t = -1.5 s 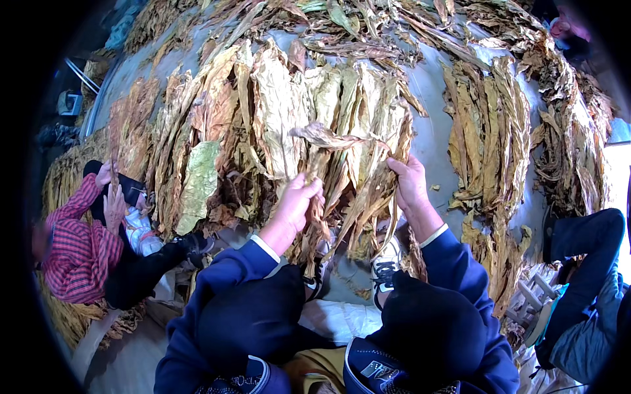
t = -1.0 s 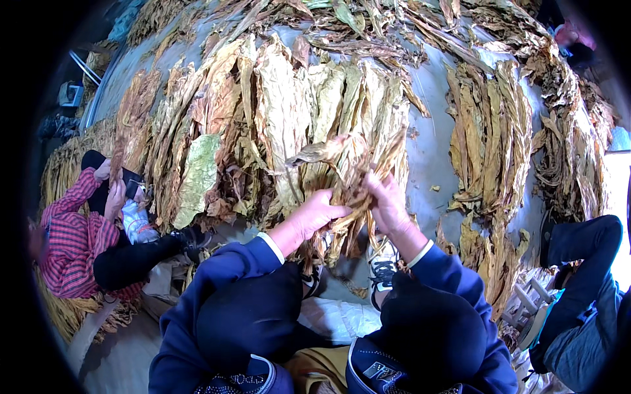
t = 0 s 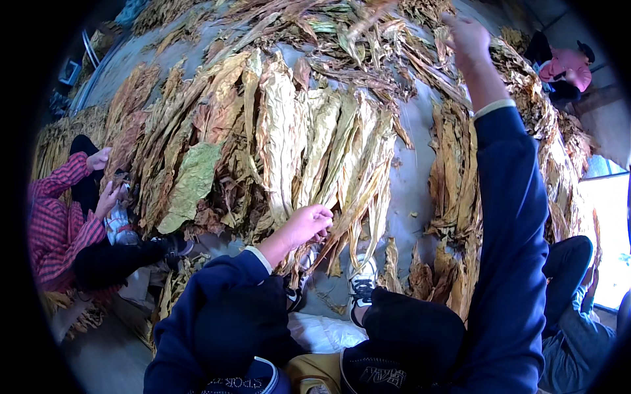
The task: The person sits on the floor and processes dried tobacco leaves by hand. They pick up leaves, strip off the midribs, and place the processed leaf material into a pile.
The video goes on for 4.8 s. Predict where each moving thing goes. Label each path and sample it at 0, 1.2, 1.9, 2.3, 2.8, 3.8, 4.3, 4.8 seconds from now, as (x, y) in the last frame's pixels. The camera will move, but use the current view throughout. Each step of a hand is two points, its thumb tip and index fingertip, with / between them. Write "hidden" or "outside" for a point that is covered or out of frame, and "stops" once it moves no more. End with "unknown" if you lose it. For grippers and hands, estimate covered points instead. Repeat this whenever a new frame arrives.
bunch of golden tobacco leaves: (353, 177) (327, 171) (340, 164) (327, 166) (318, 168) (320, 172) (350, 194) (356, 206)
left hand: (330, 220)/(333, 218) (295, 211)/(299, 203) (329, 221)/(321, 219) (323, 197)/(313, 204) (314, 205)/(314, 201) (306, 210)/(310, 209) (324, 236)/(322, 227) (325, 236)/(321, 232)
right hand: (441, 17)/(449, 24) (352, 209)/(361, 205) (337, 200)/(340, 193) (335, 211)/(334, 202) (336, 208)/(331, 205) (394, 199)/(390, 197) (414, 160)/(381, 158) (397, 165)/(397, 166)

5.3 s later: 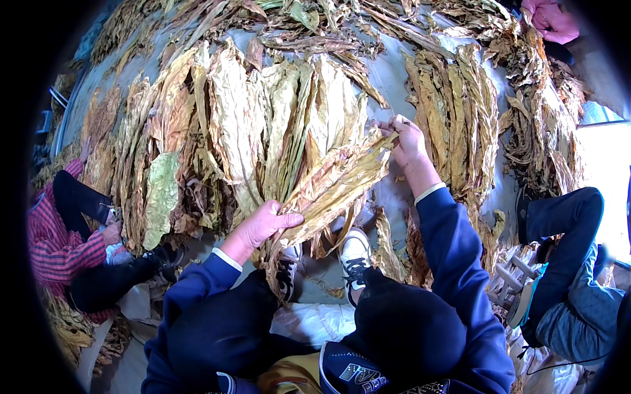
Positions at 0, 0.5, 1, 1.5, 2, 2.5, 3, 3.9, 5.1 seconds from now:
bunch of golden tobacco leaves: (335, 182) (311, 164) (316, 154) (257, 157) (253, 145) (242, 144) (242, 143) (258, 154) (236, 138)
narrow olive tobacco leaf: hidden hidden hidden hidden (299, 142) (299, 142) (309, 151) (301, 185) (318, 107)
pale yellow tobacco leaf: hidden hidden hidden (338, 131) (343, 125) (361, 125) (353, 136) stops
left hand: (303, 220)/(299, 223) (300, 203)/(301, 199) (306, 224)/(310, 216) (281, 195)/(285, 195) (273, 186)/(278, 185) (262, 177)/(272, 184) (263, 183)/(270, 186) (285, 191)/(287, 193) (270, 187)/(271, 181)
right hand: (393, 116)/(391, 120) (400, 118)/(424, 116) (339, 144)/(336, 133) (349, 166)/(350, 165) (350, 163)/(352, 166) (364, 196)/(357, 182) (312, 168)/(314, 171) (315, 215)/(318, 215) (359, 208)/(354, 207)

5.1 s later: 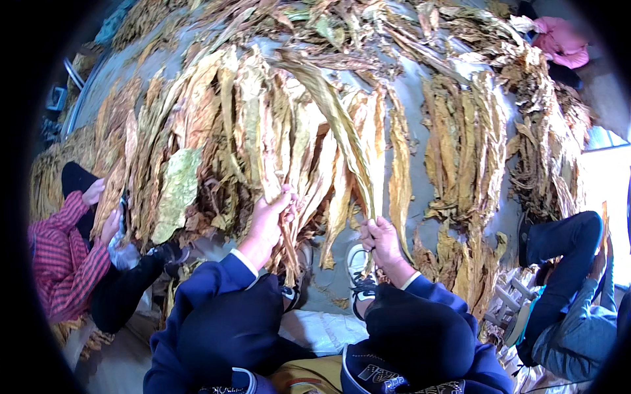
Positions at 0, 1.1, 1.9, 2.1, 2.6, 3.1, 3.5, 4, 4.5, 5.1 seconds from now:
broad green tobacco leaf: (176, 192) (176, 192) (126, 159) (69, 180) (162, 177) (276, 95) (299, 129) (356, 80) (369, 88) outside
bunch of golden tobacco leaves: (268, 143) (255, 152) stops
left hand: (288, 194)/(289, 189) (296, 197)/(300, 195) (113, 184)/(110, 181) unknown
right hand: (370, 222)/(365, 221) (361, 102)/(361, 106) (352, 186)/(350, 182) (339, 185)/(337, 181) (307, 241)/(288, 207) (342, 194)/(343, 198) (352, 202)/(352, 204) (385, 180)/(385, 181) (377, 188)/(377, 184) (401, 16)/(409, 13)

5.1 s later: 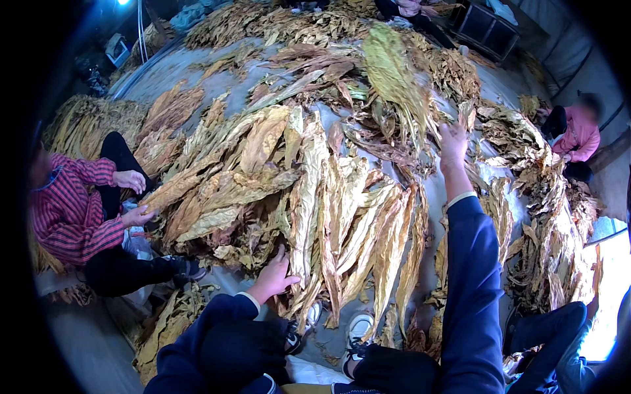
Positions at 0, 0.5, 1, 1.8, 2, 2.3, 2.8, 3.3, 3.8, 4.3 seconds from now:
broad green tobacco leaf: (396, 77) (311, 113) stops
bunch of golden tobacco leaves: (320, 212) (320, 212) (320, 212) (311, 237) (320, 242) (312, 232) (316, 240) (315, 246) (331, 237) (329, 235)
pale yellow tobacco leaf: (392, 236) (392, 236) (392, 236) (392, 236) (392, 236) (392, 236) (392, 236) (392, 236) (388, 246) (407, 255)
long tan tobacco leaf: hidden (322, 245) (322, 245) (319, 260) (331, 263) (325, 261) (328, 255) (353, 251) (385, 247) (408, 252)
left hand: (295, 282)/(286, 253) (294, 282)/(284, 253) (288, 269)/(276, 253) (309, 287)/(312, 289) (315, 293)/(316, 293) (309, 272)/(310, 264) (319, 277)/(323, 277) (330, 311)/(330, 282) (311, 270)/(317, 263) (308, 266)/(314, 262)
right hand: (434, 133)/(440, 129) (382, 286)/(379, 283) (333, 286)/(339, 280) (327, 285)/(329, 281) (333, 284)/(336, 280) (333, 293)/(335, 289) (326, 296)/(338, 280) (338, 277)/(347, 266) (375, 292)/(384, 284) (386, 298)/(395, 294)

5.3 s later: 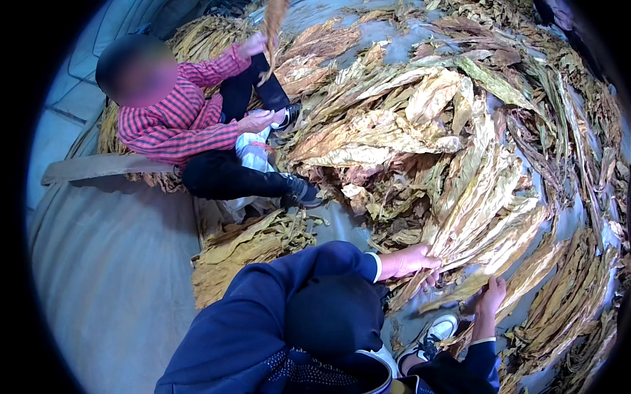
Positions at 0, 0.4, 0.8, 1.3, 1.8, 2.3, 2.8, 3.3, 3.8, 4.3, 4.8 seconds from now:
bunch of golden tobacco leaves: (473, 197) (472, 211) (466, 221) (456, 185) (454, 185) (452, 181) (466, 195) (459, 192) (460, 207) (466, 187) (470, 186)
golden tobacco leaf: hidden hidden hidden (503, 233) (514, 261) (507, 275) (533, 273) stops
wide yellow tobacco leaf: hidden hidden hidden hidden hidden (487, 222) (468, 256) (457, 263) (448, 265) (460, 233) (464, 241)
left hand: (442, 260)/(441, 266) (442, 257)/(444, 265) (439, 280)/(439, 275) (436, 243)/(444, 234) (437, 241)/(440, 241) (431, 231)/(436, 232) (456, 263)/(455, 259) (449, 252)/(447, 251) (451, 262)/(453, 251) (445, 264)/(449, 251) (444, 255)/(449, 237)
right hand: (493, 277)/(490, 279) (487, 270)/(494, 263) (455, 267)/(459, 261) (473, 254)/(478, 261) (487, 274)/(490, 264) (501, 286)/(491, 274) (461, 284)/(455, 270) (467, 284)/(462, 277) (449, 287)/(448, 275) (433, 283)/(436, 272) (459, 284)/(463, 270)

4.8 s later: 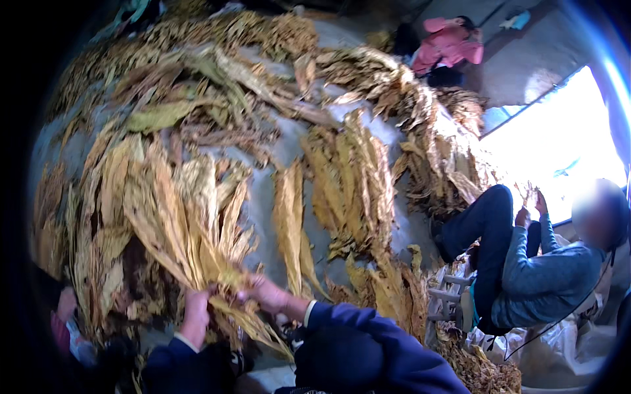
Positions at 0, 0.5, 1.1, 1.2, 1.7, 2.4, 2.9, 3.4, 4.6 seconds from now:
bunch of golden tobacco leaves: (173, 227) (164, 239) (181, 244) (188, 240) (168, 240) (173, 243) (169, 234) (162, 238) (163, 237)
long tan tobacco leaf: (288, 217) (288, 217) (288, 217) (288, 217) (288, 217) (288, 217) (288, 217) (288, 217) (311, 216)
golden tobacco leaf: (287, 207) (287, 207) (287, 207) (287, 207) (287, 207) (287, 207) (287, 207) (287, 207) (311, 207)
wide yellow tobacco leaf: (212, 261) (197, 259) (213, 265) (218, 263) (200, 268) (201, 266) (199, 260) (211, 230) (310, 208)
small tan leaf scrap: hidden hidden hidden hidden (246, 247) (255, 246) (267, 132) hidden hidden
left hand: (211, 286)/(202, 271) (207, 282)/(203, 274) (216, 284)/(217, 277) (220, 287)/(221, 279) (202, 283)/(198, 271) (207, 290)/(202, 276) stops
right hand: (236, 292)/(228, 281) (330, 213)/(334, 207) (231, 283)/(234, 283) (227, 287)/(232, 289) (242, 281)/(239, 270) (248, 279)/(250, 274) (232, 204)/(237, 167) (255, 296)/(251, 294) (321, 273)/(322, 274)

